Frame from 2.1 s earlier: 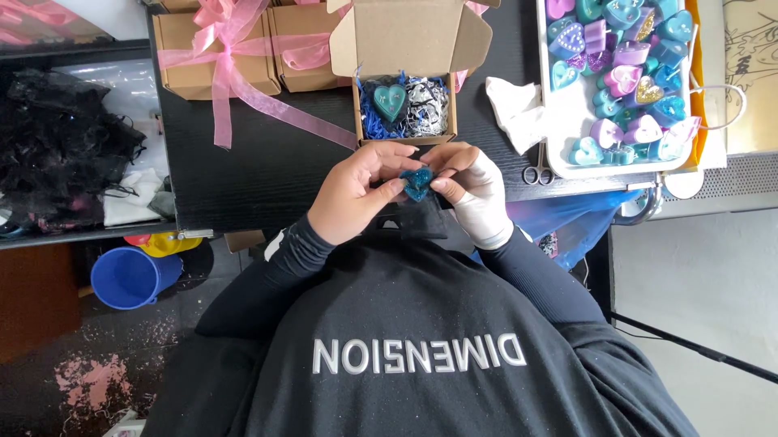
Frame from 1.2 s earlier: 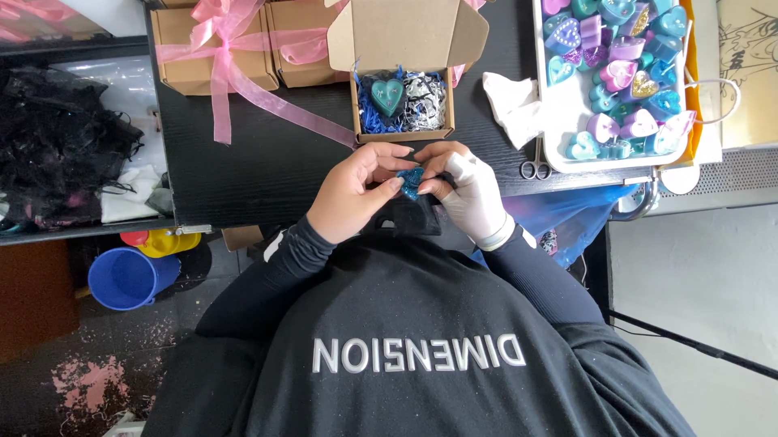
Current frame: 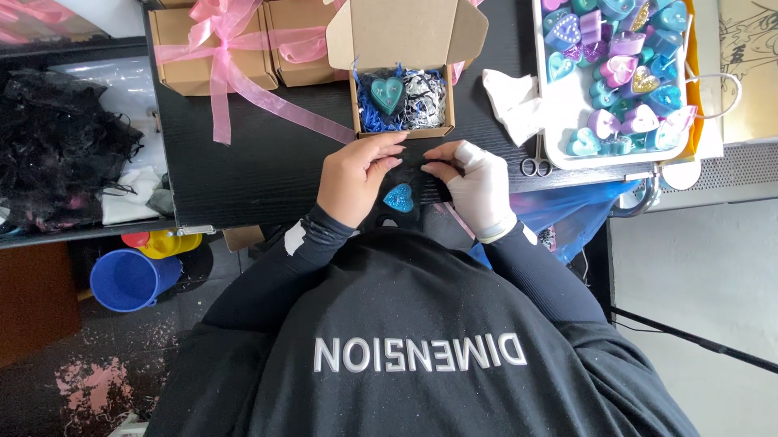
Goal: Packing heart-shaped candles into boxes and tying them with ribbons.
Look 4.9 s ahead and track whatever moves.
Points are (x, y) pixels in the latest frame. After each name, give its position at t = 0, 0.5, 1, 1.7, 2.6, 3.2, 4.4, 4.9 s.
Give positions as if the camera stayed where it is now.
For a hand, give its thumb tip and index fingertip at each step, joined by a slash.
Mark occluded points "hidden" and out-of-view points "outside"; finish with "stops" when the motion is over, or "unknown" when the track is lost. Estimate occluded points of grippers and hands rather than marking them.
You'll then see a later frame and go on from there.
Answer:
blue glitter heart candle: (399, 198) (403, 185) (401, 188) (417, 196) (415, 165) (427, 98) (416, 119) (419, 127)
sheer black drawstring pouch: (402, 194) (406, 184) (404, 185) (425, 188) (417, 170) (432, 96) (423, 112) (422, 122)
left hand: (396, 160)/(401, 133) (368, 153)/(377, 136) (382, 162)/(383, 147) (409, 209)/(404, 140) (415, 185)/(410, 141) (389, 155)/(389, 138) (395, 141)/(396, 119) (406, 128)/(415, 103)
right hand: (428, 167)/(432, 159) (465, 165)/(468, 152) (406, 173)/(424, 159) (445, 168)/(463, 155) (419, 187)/(419, 167) (445, 99)/(444, 76) (443, 102)/(445, 79) (437, 115)/(433, 83)

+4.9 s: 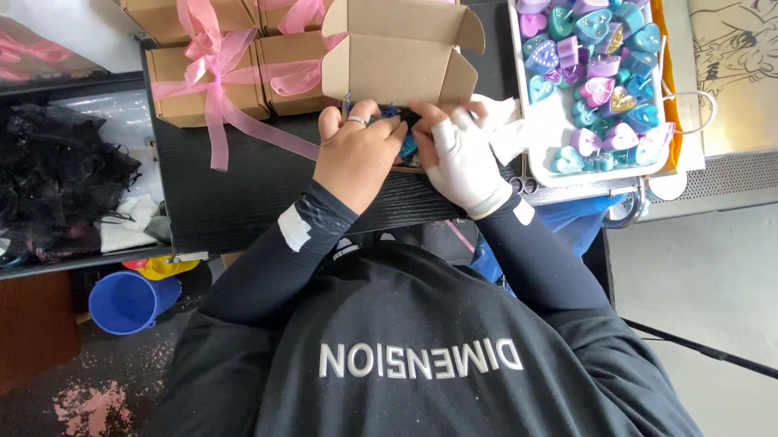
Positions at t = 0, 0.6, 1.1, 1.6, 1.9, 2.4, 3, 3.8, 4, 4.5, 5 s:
blue glitter heart candle: (407, 146) (410, 143) (411, 145) (421, 161) (420, 158) (420, 155) (415, 148) (421, 163) (420, 164) (423, 172) hidden
sheer black drawstring pouch: (410, 141) (412, 138) (415, 139) (423, 155) (422, 152) (423, 149) (417, 142) (424, 159) (422, 160) (427, 166) hidden
brown cardboard box: (396, 121) (396, 124) (397, 124) (407, 139) (407, 139) (406, 137) (399, 133) (405, 161) (405, 160) (408, 165) (401, 177)
left hand: (395, 146)/(402, 123) (398, 151)/(403, 132) (398, 152)/(405, 131) (410, 169)/(416, 147) (411, 171)/(416, 145) (412, 170)/(416, 141) (365, 147)/(322, 106) (397, 201)/(354, 119) (395, 200)/(358, 118) (394, 204)/(356, 119) (381, 197)/(368, 141)
right hand: (424, 133)/(418, 105) (397, 189)/(422, 121) (401, 182)/(440, 123) (413, 203)/(435, 146) (415, 206)/(437, 147) (421, 194)/(436, 165) (419, 199)/(502, 103) (430, 203)/(458, 133) (427, 195)/(448, 146) (425, 226)/(470, 134) (417, 222)/(455, 161)

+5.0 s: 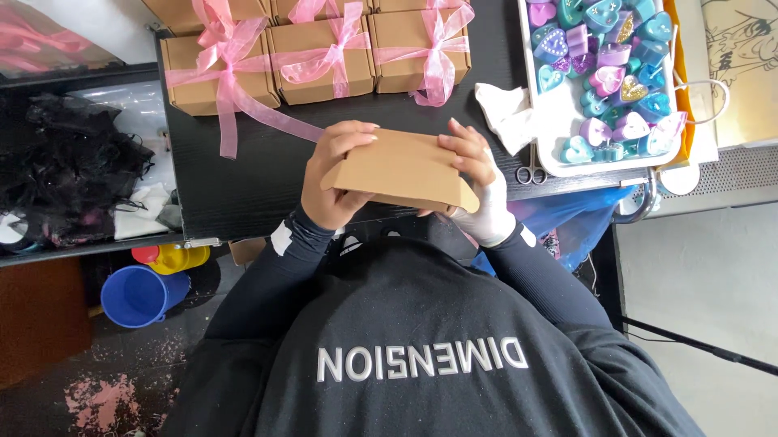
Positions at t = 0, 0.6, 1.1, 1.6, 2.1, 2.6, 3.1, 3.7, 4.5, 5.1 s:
brown cardboard box: (401, 170) (413, 170) (409, 170) (422, 180) (432, 174) (440, 170) stops
pink satin ribbon: hidden hidden hidden hidden hidden hidden hidden hidden (550, 252) (488, 246)
left hand: (380, 190)/(368, 133) (401, 193)/(345, 140) (394, 196)/(360, 147) (404, 204)/(376, 194) (419, 218)/(401, 133) (424, 209)/(403, 128) (426, 213)/(404, 126) (421, 228)/(392, 127) (530, 259)/(561, 220) (414, 251)/(422, 232)
right hand: (418, 216)/(456, 154) (489, 192)/(486, 122) (465, 199)/(468, 153) (468, 220)/(483, 129) (475, 224)/(498, 170) (545, 214)/(546, 210) (541, 224)/(545, 226) (564, 227)/(574, 219) (560, 258)/(564, 241) (619, 213)/(641, 185)

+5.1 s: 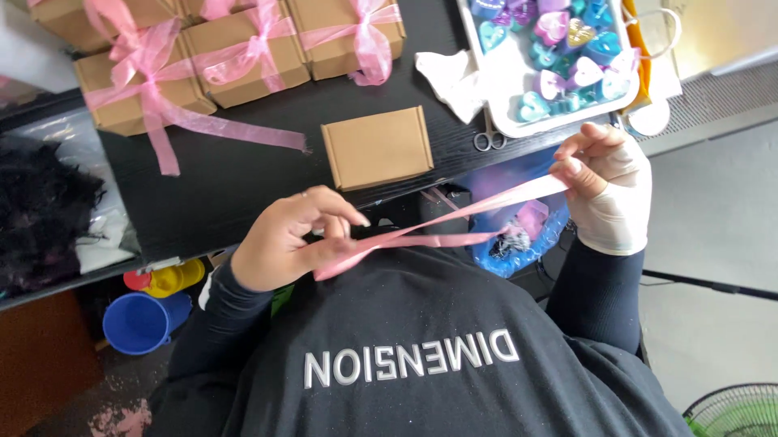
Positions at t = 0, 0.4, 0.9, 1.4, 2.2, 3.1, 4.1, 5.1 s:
brown cardboard box: (377, 148) (377, 148) (377, 148) (377, 148) (377, 148) (377, 148) (377, 148) (337, 153)
pink satin ribbon: (432, 222) (423, 206) (401, 209) (370, 208) (368, 216) (402, 212) (383, 226) (351, 236)
left hand: (349, 239)/(357, 219) (321, 256)/(337, 196) (348, 231)/(361, 196) (352, 216)/(363, 222) (357, 202)/(347, 218) (407, 230)/(407, 166) (350, 255)/(351, 252) (332, 183)/(347, 183)
right hand: (566, 165)/(583, 131) (596, 118)/(615, 96) (502, 185)/(500, 154) (381, 222)/(371, 194) (373, 210)/(375, 191) (399, 209)/(402, 186) (419, 218)/(410, 192) (362, 224)/(366, 110)

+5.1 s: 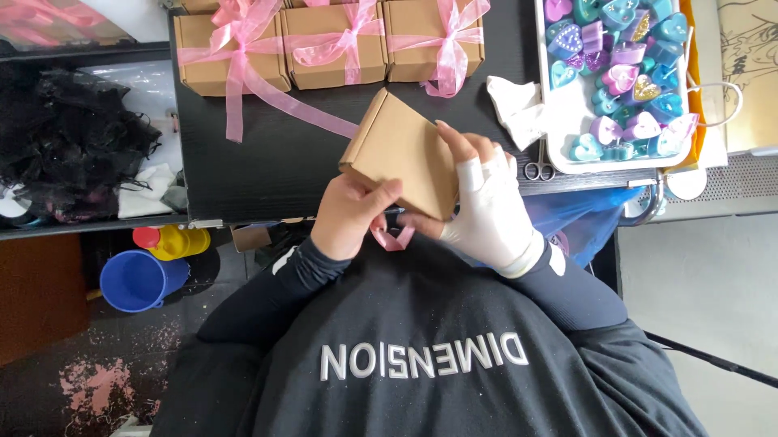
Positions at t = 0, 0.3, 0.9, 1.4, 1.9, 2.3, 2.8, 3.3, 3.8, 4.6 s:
brown cardboard box: (405, 155) (414, 195) (428, 176) (423, 169) (423, 168) (423, 168) (423, 168) (425, 168) (411, 166) (414, 166)
pink satin ribbon: (391, 237) (378, 247) (380, 231) (382, 232) (343, 191) (337, 153) (483, 222) (478, 168) (482, 166) (500, 186)
left hand: (389, 182)/(397, 185) (383, 196)/(399, 200) (404, 169)/(381, 128) (389, 181)/(356, 114) (275, 192)/(284, 185) (254, 104)/(258, 81) (511, 160)/(524, 152) (450, 218)/(461, 123) (430, 222)/(462, 149) (432, 225)/(438, 169)
right hand: (413, 227)/(449, 123) (514, 194)/(466, 120) (453, 164)/(445, 121) (451, 174)/(458, 128) (459, 184)/(464, 148) (474, 177)/(473, 154) (471, 194)/(466, 183) (525, 163)/(518, 161) (545, 149)/(535, 164) (577, 178)/(591, 139)

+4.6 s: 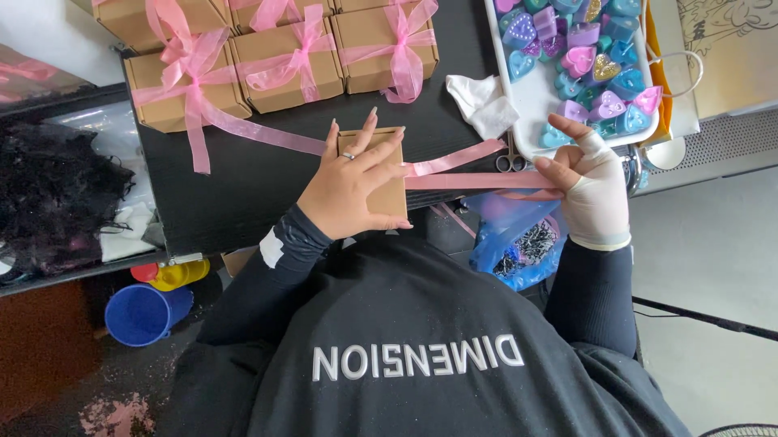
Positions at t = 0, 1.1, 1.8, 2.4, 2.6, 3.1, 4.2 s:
brown cardboard box: (372, 176) (375, 172) (375, 178) (405, 157) (404, 158) (407, 164) (411, 176)
pink satin ribbon: (468, 181) (398, 228) (398, 194) (403, 161) (402, 160) (409, 167) (405, 188)
left hand: (405, 229)/(404, 173) (406, 185)/(417, 154) (404, 183)/(399, 131) (378, 182)/(383, 154) (379, 176)/(383, 155) (373, 168)/(373, 155) (355, 178)/(343, 190)
right hand: (540, 163)/(550, 121) (399, 249)/(378, 220) (412, 160)/(403, 116) (445, 119)/(426, 111) (427, 152)/(444, 142) (446, 170)/(457, 182) (446, 197)/(467, 203)

